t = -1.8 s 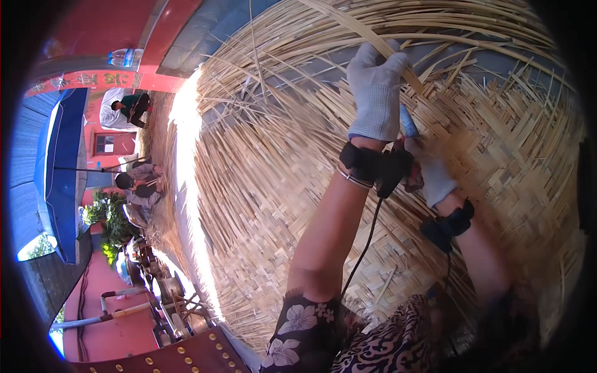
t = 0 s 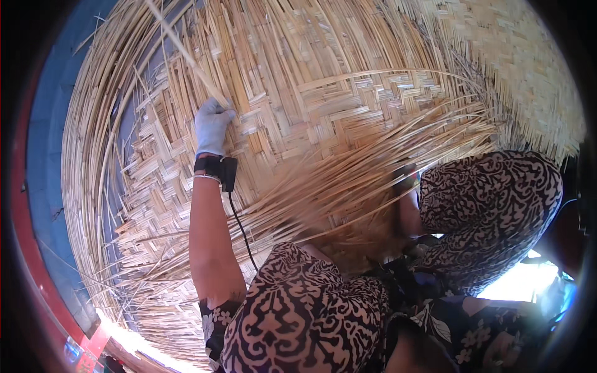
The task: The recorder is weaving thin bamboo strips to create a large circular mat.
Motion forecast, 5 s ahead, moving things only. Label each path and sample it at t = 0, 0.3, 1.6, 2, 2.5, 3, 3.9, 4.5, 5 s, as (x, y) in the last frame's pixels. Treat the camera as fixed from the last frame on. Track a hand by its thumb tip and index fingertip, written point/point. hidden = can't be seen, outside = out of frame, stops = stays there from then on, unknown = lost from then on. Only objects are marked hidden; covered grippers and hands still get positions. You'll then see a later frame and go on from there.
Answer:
knife with red patterned handle: hidden (519, 70) (438, 83) (471, 85) (443, 144) (400, 148) stops
wide flat bamboo strip: (193, 63) (217, 72) hidden hidden hidden hidden hidden hidden hidden
long curved bamboo strip: (373, 74) (373, 74) (424, 66) (478, 79) (387, 73) stops
narrow bamboo strip: hidden hidden hidden hidden hidden hidden (308, 85) (335, 101) (318, 101)
left hand: (233, 112)/(229, 100) (236, 101)/(235, 97) (498, 70)/(479, 47) (452, 74)/(443, 78) (467, 89)/(468, 58) (353, 106)/(357, 90) (356, 103)/(354, 101) (351, 108)/(346, 112) (341, 110)/(333, 110)

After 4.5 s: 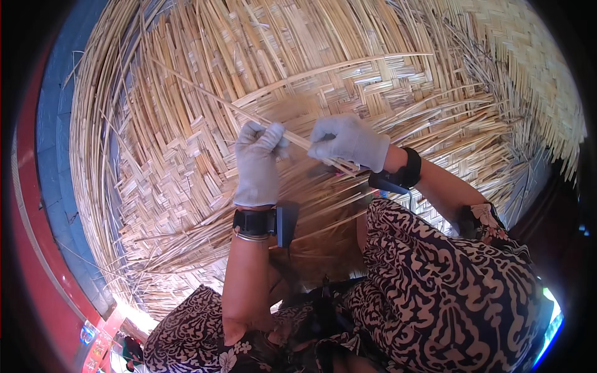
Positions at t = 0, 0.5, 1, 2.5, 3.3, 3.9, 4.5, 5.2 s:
long curved bamboo strip: (328, 68) (328, 68) (328, 68) hidden hidden hidden (358, 63) hidden
narrow bamboo strip: (257, 119) (235, 125) (229, 128) (273, 56) (269, 63) hidden hidden hidden
left hand: (277, 124)/(273, 129) (261, 131)/(251, 133) (226, 122)/(222, 121) (237, 75)/(234, 95) (230, 75)/(231, 90) (249, 70)/(249, 70) (275, 61)/(273, 42) (285, 51)/(280, 56)
right hand: (314, 154)/(318, 147) (306, 172)/(308, 164) (309, 179)/(310, 169) (281, 91)/(291, 78) (258, 68)/(273, 68) (258, 74)/(257, 63) (347, 55)/(343, 51) (287, 58)/(305, 49)

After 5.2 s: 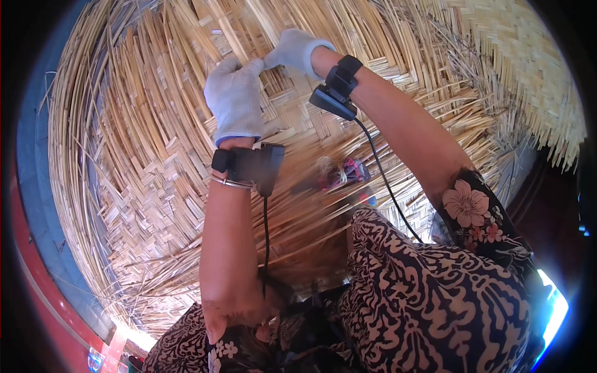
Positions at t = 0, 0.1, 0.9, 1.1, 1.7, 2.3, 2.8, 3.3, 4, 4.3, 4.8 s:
long curved bamboo strip: hidden hidden (352, 62) (347, 62) (370, 47) (364, 58) (360, 66) (379, 35) hidden hidden hidden
bundle of loose bamboo strips: (308, 207) (308, 207) (308, 207) (308, 207) (308, 207) (308, 207) (308, 207) (308, 207) (308, 207) (308, 207) (276, 191)
left hand: (257, 61)/(252, 67) (257, 62)/(253, 68) (268, 112)/(258, 89) (251, 106)/(240, 107) (335, 61)/(326, 59) (313, 47)/(312, 54) (315, 65)/(313, 43) (382, 55)/(373, 57) (345, 33)/(341, 33) (223, 104)/(223, 93) (291, 216)/(288, 197)
right hand: (259, 67)/(278, 55) (258, 67)/(277, 56) (321, 60)/(318, 54) (325, 62)/(321, 56) (379, 44)/(373, 37) (313, 41)/(324, 28) (375, 50)/(373, 43) (386, 14)/(384, 17) (377, 21)/(366, 25) (388, 26)/(389, 14) (341, 170)/(332, 157)

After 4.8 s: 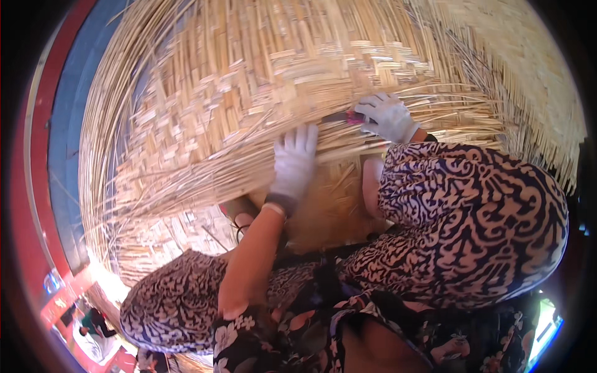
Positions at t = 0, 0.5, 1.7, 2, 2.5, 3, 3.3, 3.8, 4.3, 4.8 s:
knife with red patterned handle: (349, 117) (346, 74) (310, 97) stops
bundle of loose bamboo strips: (298, 149) (276, 135) (220, 174) stops
left hand: (312, 154)/(314, 129) (295, 134)/(297, 127) (237, 154)/(251, 153) (160, 184)/(175, 173) (146, 201)/(155, 196) (50, 265)/(50, 252) (126, 205)/(127, 201) (118, 211)/(129, 206) (156, 195)/(175, 196) (162, 205)/(168, 209)
right hand: (362, 118)/(356, 104) (353, 80)/(347, 66) (275, 117)/(276, 115) (315, 113)/(317, 113) (333, 84)/(328, 73) (285, 134)/(287, 134) (290, 117)/(290, 116) (346, 132)/(341, 129) (368, 129)/(359, 126) (371, 125)/(358, 123)

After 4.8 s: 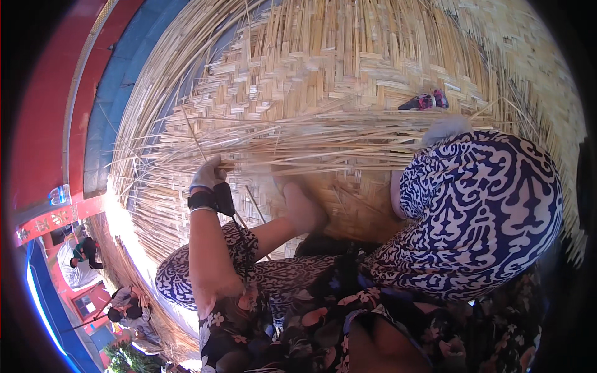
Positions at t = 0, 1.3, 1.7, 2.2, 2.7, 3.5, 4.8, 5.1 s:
long thin bamboo strip: hidden (298, 88) (312, 94) (344, 92) (354, 84) (340, 79) (417, 47) (426, 54)
left hand: (217, 153)/(221, 159) (365, 87)/(355, 77) (369, 74)/(364, 71) (385, 74)/(380, 75) (389, 69)/(387, 75) (388, 82)/(387, 77) (364, 56)/(367, 56) (375, 68)/(372, 73)
right hand: (435, 147)/(424, 141) (397, 63)/(389, 61) (404, 68)/(394, 64) (419, 67)/(411, 69) (431, 74)/(423, 68) (429, 82)/(422, 77) (418, 48)/(411, 46) (425, 52)/(420, 52)

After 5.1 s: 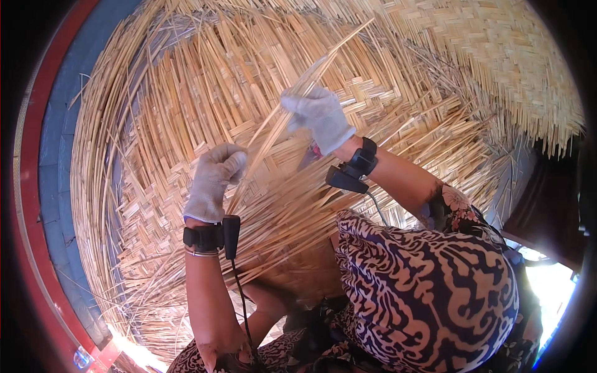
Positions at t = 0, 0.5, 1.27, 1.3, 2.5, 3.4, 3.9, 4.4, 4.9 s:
long thin bamboo strip: (289, 96) (285, 100) (289, 120) (288, 120) (286, 119) (282, 124) (247, 114) (190, 167) (207, 158)
flat pale bamboo strip: (275, 133) (269, 137) (278, 152) (277, 152) (288, 134) (287, 140) hidden hidden hidden
left hand: (244, 153)/(245, 158) (252, 148)/(248, 147) (270, 163)/(264, 160) (265, 162)/(258, 158) (256, 168)/(257, 166) (260, 165)/(262, 175) (237, 157)/(239, 161) (172, 119)/(177, 120) (197, 111)/(200, 110)
right hand: (286, 98)/(282, 97) (281, 104)/(279, 104) (291, 123)/(287, 123) (291, 123)/(286, 123) (289, 123)/(290, 123) (298, 120)/(295, 119) (266, 95)/(266, 98) (249, 91)/(253, 88) (217, 78)/(224, 84)

